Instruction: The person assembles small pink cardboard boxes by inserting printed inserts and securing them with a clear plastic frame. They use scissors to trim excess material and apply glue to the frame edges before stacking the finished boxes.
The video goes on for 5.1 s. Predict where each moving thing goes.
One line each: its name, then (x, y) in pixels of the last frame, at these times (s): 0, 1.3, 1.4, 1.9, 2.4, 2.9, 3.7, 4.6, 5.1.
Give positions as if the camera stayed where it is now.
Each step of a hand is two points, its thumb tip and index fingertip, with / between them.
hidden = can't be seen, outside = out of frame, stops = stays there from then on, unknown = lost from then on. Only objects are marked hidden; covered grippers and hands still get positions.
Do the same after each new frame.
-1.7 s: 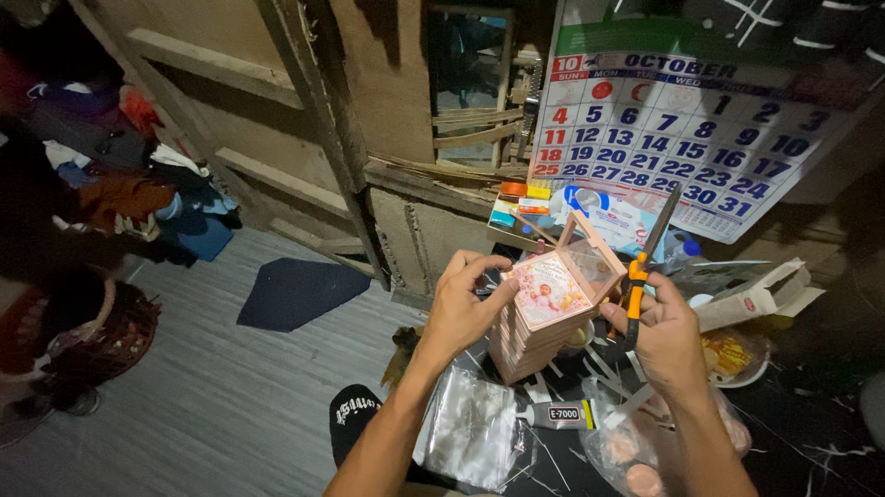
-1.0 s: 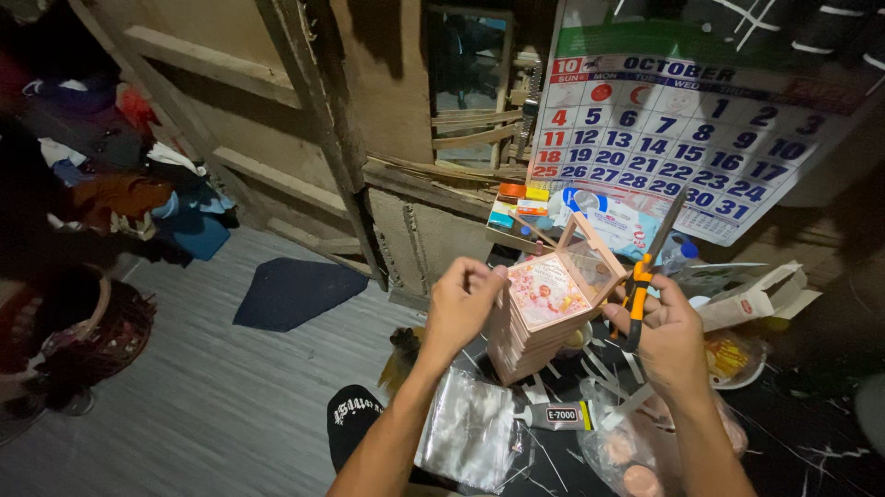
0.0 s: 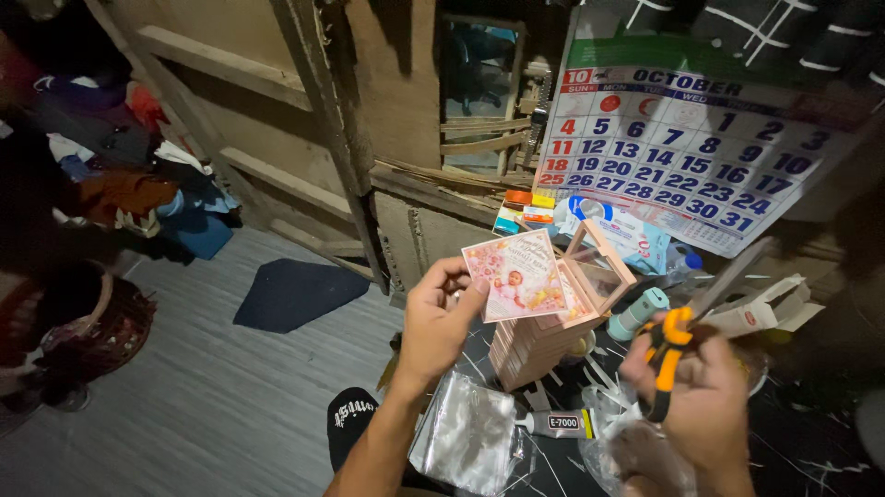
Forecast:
orange and black scissors: (679, 326) (545, 358) stops
pink floral printed insert: (514, 276) (496, 285) (497, 286) stops
left hand: (483, 284)/(483, 265) (501, 315)/(473, 288) (500, 316)/(471, 289) (501, 322)/(472, 292) (500, 322)/(472, 295) stops
right hand: (629, 367)/(657, 322) (527, 419)/(529, 356) (525, 418)/(526, 358) (525, 418)/(527, 367) (527, 423)/(527, 360) (527, 421)/(528, 366) (519, 412)/(528, 366) (517, 405)/(526, 357) (515, 397)/(525, 360)

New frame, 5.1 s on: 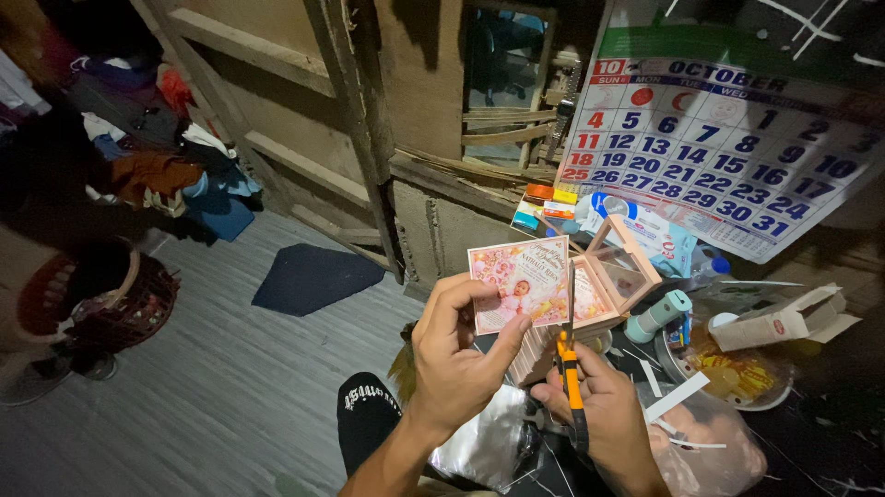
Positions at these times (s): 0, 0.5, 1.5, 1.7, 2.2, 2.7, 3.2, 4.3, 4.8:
orange and black scissors: (568, 349) (568, 352) (579, 358) stops
pink floral printed insert: (520, 284) (522, 287) (535, 307) (536, 310) stops
left hand: (525, 323)/(496, 285) (525, 325)/(497, 289) (536, 342)/(508, 305) (536, 345)/(511, 307) stops

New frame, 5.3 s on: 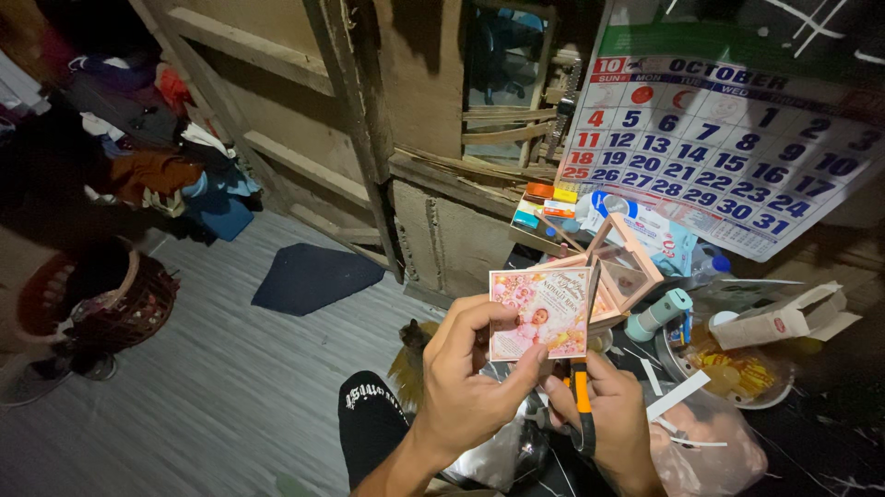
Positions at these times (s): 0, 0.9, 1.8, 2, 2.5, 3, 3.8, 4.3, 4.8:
orange and black scissors: (581, 362) (589, 355) (687, 346) (759, 355) (634, 345) (557, 380) (558, 377) (556, 373) (556, 369)
pink floral printed insert: (539, 313) (540, 314) (558, 382) (586, 351) (538, 341) (493, 303) stops
left hand: (540, 353)/(513, 310) (538, 350)/(513, 310) (549, 374)/(550, 313) (552, 375)/(528, 311) (558, 362)/(552, 326) (532, 337)/(505, 290) stops
right hand: (546, 380)/(545, 361) (552, 375)/(549, 358) (608, 375)/(632, 334) (654, 361)/(686, 333) (581, 379)/(589, 337) (534, 452)/(533, 376) (537, 444)/(532, 371) (534, 433)/(535, 369) (529, 424)/(532, 374)

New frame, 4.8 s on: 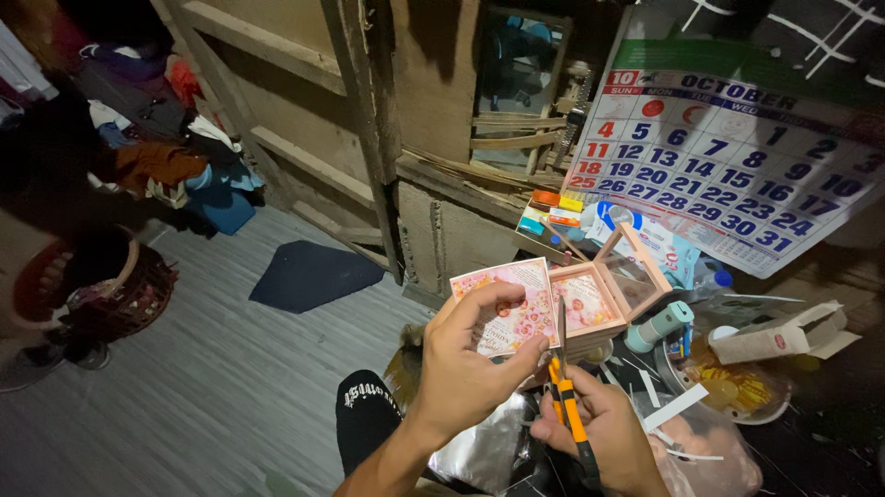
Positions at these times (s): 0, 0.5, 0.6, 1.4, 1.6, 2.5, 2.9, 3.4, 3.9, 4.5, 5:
orange and black scissors: (561, 377) (560, 377) (560, 377) (567, 375) (566, 372) (569, 365) (569, 368) (730, 359) (620, 421) (597, 418) (581, 430)
pink floral printed insert: (505, 306) (506, 307) (506, 308) (509, 312) (516, 316) (524, 320) (526, 322) (573, 360) (574, 396) (563, 414) (560, 404)
left hand: (541, 342)/(516, 293) (541, 342)/(517, 292) (541, 342)/(516, 294) (543, 347)/(521, 296) (547, 352)/(528, 301) (554, 352)/(535, 304) (554, 355)/(536, 308) (561, 377)/(532, 281) (562, 393)/(551, 345) (550, 378)/(561, 371) (553, 371)/(549, 365)
right hand: (533, 431)/(536, 381) (530, 424)/(535, 385) (529, 423)/(536, 388) (536, 422)/(544, 369) (535, 417)/(541, 373) (533, 392)/(538, 381) (538, 393)/(539, 378) (677, 372)/(700, 354) (602, 433)/(617, 437) (586, 431)/(589, 432) (611, 414)/(600, 407)

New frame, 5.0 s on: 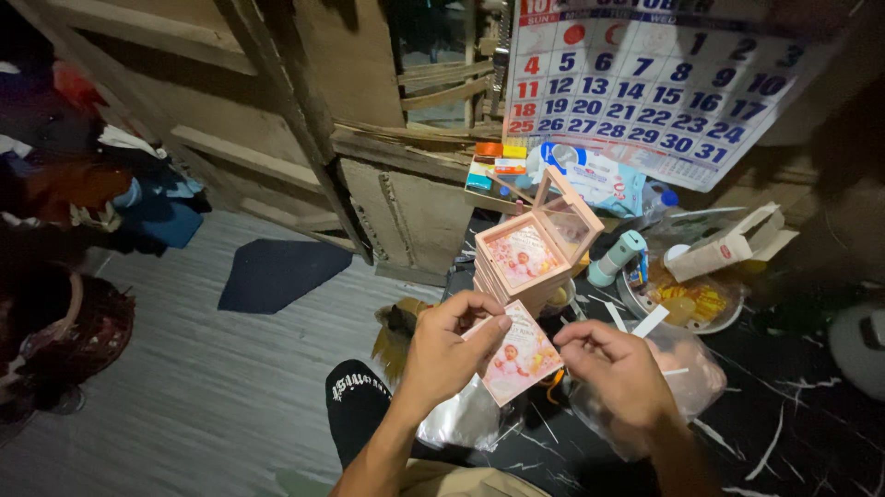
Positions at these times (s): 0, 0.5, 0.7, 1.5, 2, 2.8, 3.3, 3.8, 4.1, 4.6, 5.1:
pink floral printed insert: (514, 352) (526, 305) (523, 286) (524, 253) (522, 252) (518, 251) (522, 250) (526, 245) (525, 245) (518, 248) (518, 248)
left hand: (504, 322)/(500, 317) (469, 294)/(465, 280) (479, 284)/(474, 270) (483, 241)/(476, 224) (480, 235)/(478, 231) (500, 279)/(483, 243) (503, 279)/(488, 239) (528, 265)/(534, 236) (530, 265)/(533, 234) (487, 286)/(463, 232) (502, 284)/(484, 233)
right hand: (569, 352)/(559, 347) (576, 306)/(571, 302) (573, 284)/(576, 281) (562, 263)/(570, 251) (553, 263)/(561, 241) (550, 262)/(559, 235) (557, 260)/(562, 240) (560, 261)/(564, 247) (559, 260)/(563, 245) (561, 265)/(577, 240) (560, 266)/(575, 243)

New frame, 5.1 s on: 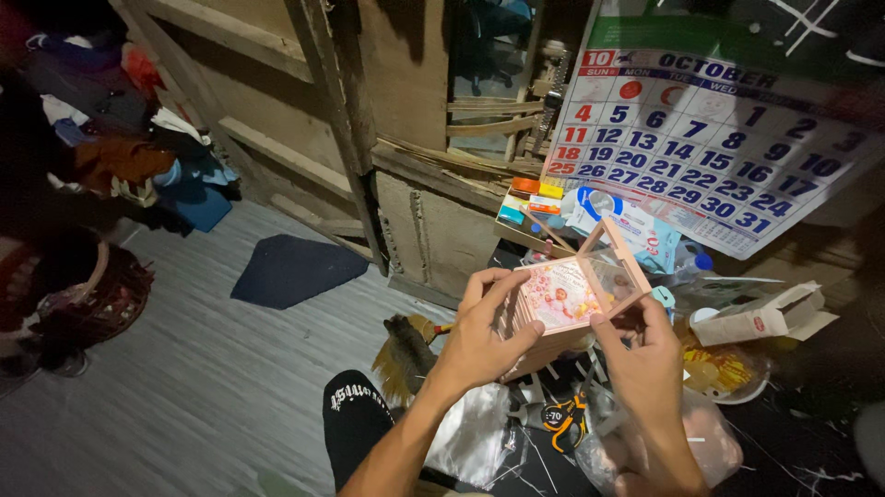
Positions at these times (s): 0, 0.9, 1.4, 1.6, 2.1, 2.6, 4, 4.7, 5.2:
left hand: (539, 328)/(526, 274) (538, 329)/(527, 276) (539, 328)/(524, 274) (540, 329)/(525, 273) (542, 330)/(526, 274) (541, 332)/(526, 274) (536, 330)/(511, 263) (515, 313)/(526, 277) (539, 359)/(513, 264)
right hand: (597, 316)/(614, 295) (595, 316)/(612, 295) (597, 317)/(613, 296) (596, 316)/(611, 294) (636, 311)/(626, 296) (628, 310)/(641, 288) (567, 350)/(553, 326) (563, 351)/(547, 329) (605, 336)/(617, 297)

